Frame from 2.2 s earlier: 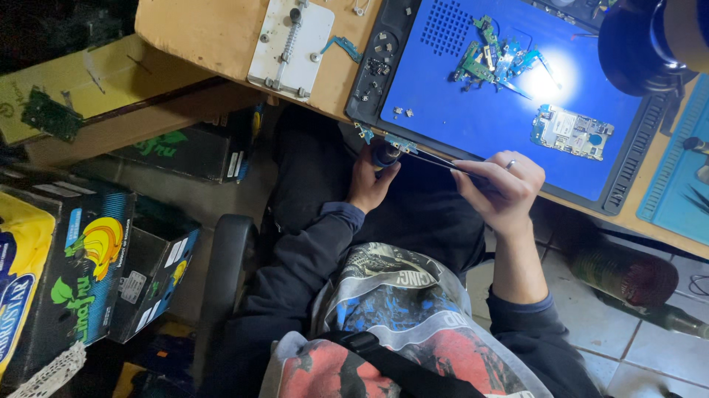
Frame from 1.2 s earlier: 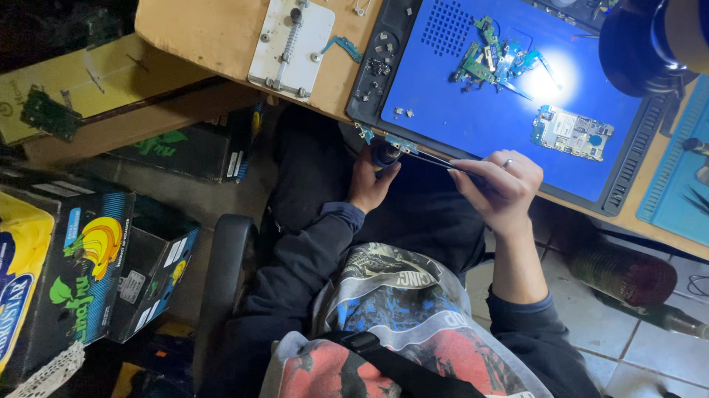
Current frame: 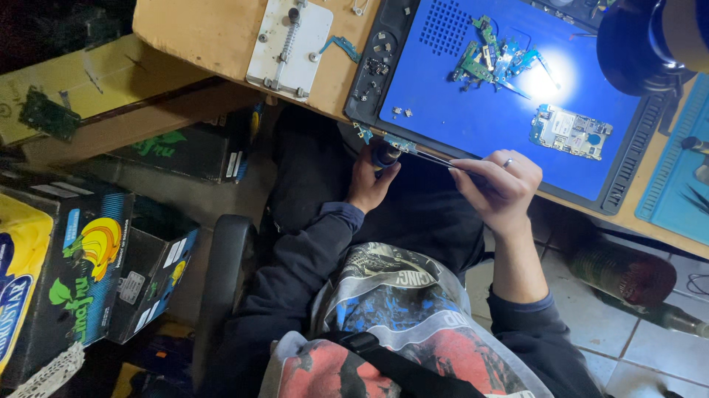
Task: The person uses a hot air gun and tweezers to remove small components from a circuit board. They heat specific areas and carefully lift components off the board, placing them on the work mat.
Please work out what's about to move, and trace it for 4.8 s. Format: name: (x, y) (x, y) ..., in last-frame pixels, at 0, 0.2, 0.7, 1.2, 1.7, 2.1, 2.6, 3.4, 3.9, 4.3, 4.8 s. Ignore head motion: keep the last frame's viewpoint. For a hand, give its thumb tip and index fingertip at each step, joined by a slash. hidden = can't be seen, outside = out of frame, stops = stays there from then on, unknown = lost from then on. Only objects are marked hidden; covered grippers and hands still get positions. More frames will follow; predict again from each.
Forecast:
hot air gun: (384, 155) (384, 154) (384, 155) (385, 155) (384, 154) (382, 154) (382, 153) (382, 153) (384, 157) (353, 176) (332, 179)
metal tweezers: (443, 163) (443, 164) (443, 163) (460, 141) (460, 143) (437, 162) (437, 161) (448, 149) (469, 152) (494, 194) (429, 176)
left hand: (397, 166)/(381, 144) (397, 166)/(382, 144) (397, 166)/(382, 144) (397, 167)/(381, 144) (396, 166)/(380, 144) (392, 165)/(378, 145) (394, 165)/(379, 144) (395, 165)/(380, 143) (398, 168)/(382, 146) (380, 169)/(369, 165) (363, 169)/(352, 170)
right hand: (453, 166)/(457, 165) (451, 168)/(457, 166) (452, 167)/(457, 166) (468, 151)/(472, 148) (469, 153)/(475, 148) (442, 168)/(449, 164) (443, 166)/(449, 165) (458, 157)/(462, 155) (472, 162)/(479, 158) (501, 205)/(497, 194) (445, 190)/(445, 178)

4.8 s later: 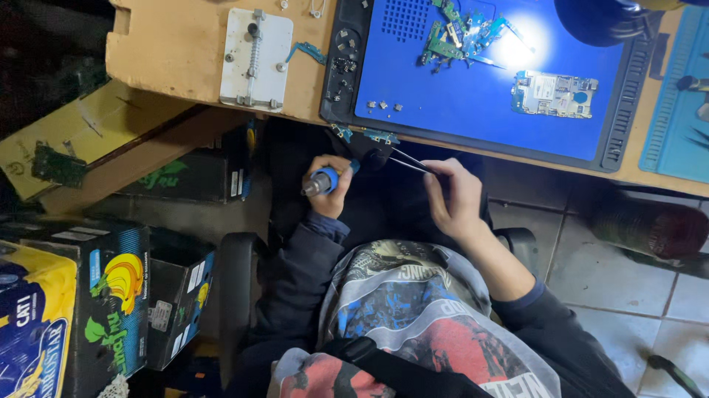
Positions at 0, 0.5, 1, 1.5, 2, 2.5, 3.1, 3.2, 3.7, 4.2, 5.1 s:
hot air gun: (321, 182) (365, 163) (370, 156) (374, 152) (374, 151) (367, 151) (367, 152) (367, 152) (365, 153) (348, 155) (335, 156)
metal tweezers: (414, 164) (429, 149) (427, 147) (427, 147) (428, 147) (427, 150) (425, 153) (425, 153) (428, 156) (414, 160) (410, 181)
small blue circuit board with flex strip: (381, 137) (381, 137) (381, 137) (381, 137) (381, 137) (380, 138) (380, 141) (380, 141) (375, 145) (375, 143) (378, 168)
left hand: (350, 168)/(340, 170) (380, 165)/(366, 155) (386, 163)/(367, 148) (390, 158)/(373, 143) (391, 160)/(374, 145) (384, 156)/(369, 144) (383, 158)/(366, 142) (383, 157)/(366, 142) (381, 158)/(365, 144) (365, 156)/(354, 147) (353, 154)/(346, 151)
right hand: (432, 175)/(431, 163) (443, 157)/(447, 152) (440, 152)/(442, 150) (440, 152)/(441, 150) (440, 152)/(441, 150) (440, 153)/(442, 152) (438, 156)/(440, 155) (437, 156)/(441, 155) (439, 163)/(442, 160) (428, 166)/(426, 164) (417, 182)/(419, 181)

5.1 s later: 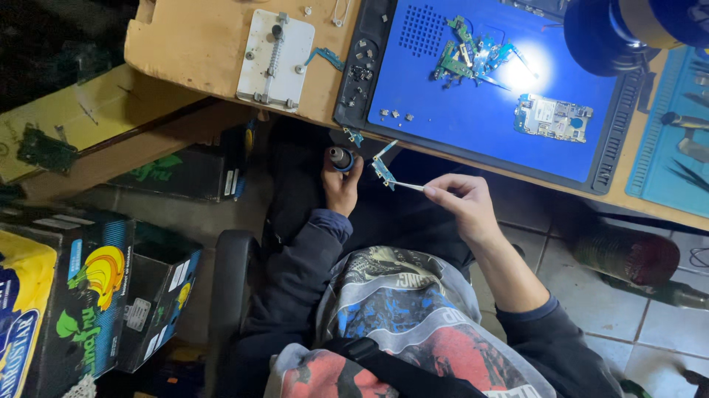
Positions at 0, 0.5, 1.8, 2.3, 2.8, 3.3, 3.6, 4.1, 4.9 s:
hot air gun: (340, 158) (342, 155) (369, 166) stops
metal tweezers: (417, 187) (406, 205) (530, 116) (490, 87) (512, 113) (502, 159) (488, 173) (415, 259) (413, 313)
small blue circuit board with flex strip: (383, 172) (368, 193) (290, 58) stops
small teal circuit board with flex strip: hidden hidden hidden hidden (489, 60) (434, 155) (425, 170) (428, 270) (391, 329)
left hand: (358, 158)/(352, 154) (358, 159)/(350, 150) (385, 171)/(372, 159) stops
right hand: (424, 188)/(425, 187) (413, 207)/(415, 206) (530, 128)/(544, 117) (506, 94)/(509, 88) (515, 108)/(520, 98) (472, 174)/(471, 177) (453, 191)/(454, 193) (412, 271)/(416, 273) (409, 331)/(400, 326)

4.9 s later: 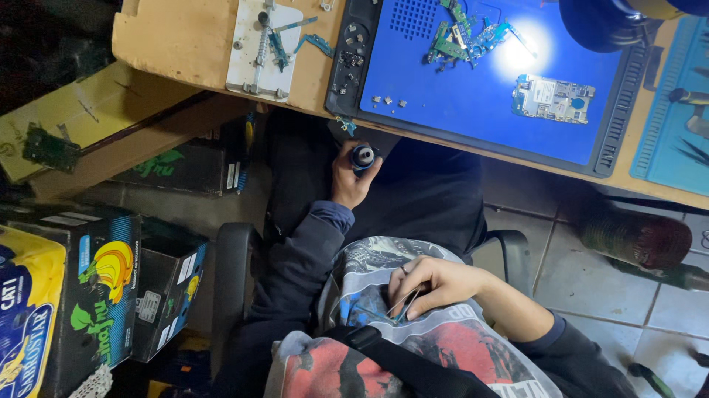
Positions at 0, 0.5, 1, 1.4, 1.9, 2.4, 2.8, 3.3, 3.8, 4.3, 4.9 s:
metal tweezers: (405, 303) (425, 204) (424, 149) (420, 138) (397, 136) (397, 127) (394, 133) (464, 135) (451, 127) (450, 141) (456, 129)
small teal circuit board with flex strip: (388, 318) (392, 238) (396, 171) (388, 153) (386, 145) (390, 133) stops
right hand: (402, 321)/(393, 315) (403, 244)/(406, 234) (396, 173)/(402, 165) (389, 155)/(398, 147) (384, 156)/(394, 139) (390, 141)/(406, 130) (393, 144)/(406, 143) (467, 149)/(477, 138) (460, 135)/(464, 125) (459, 145)/(474, 137) (463, 139)/(467, 128)

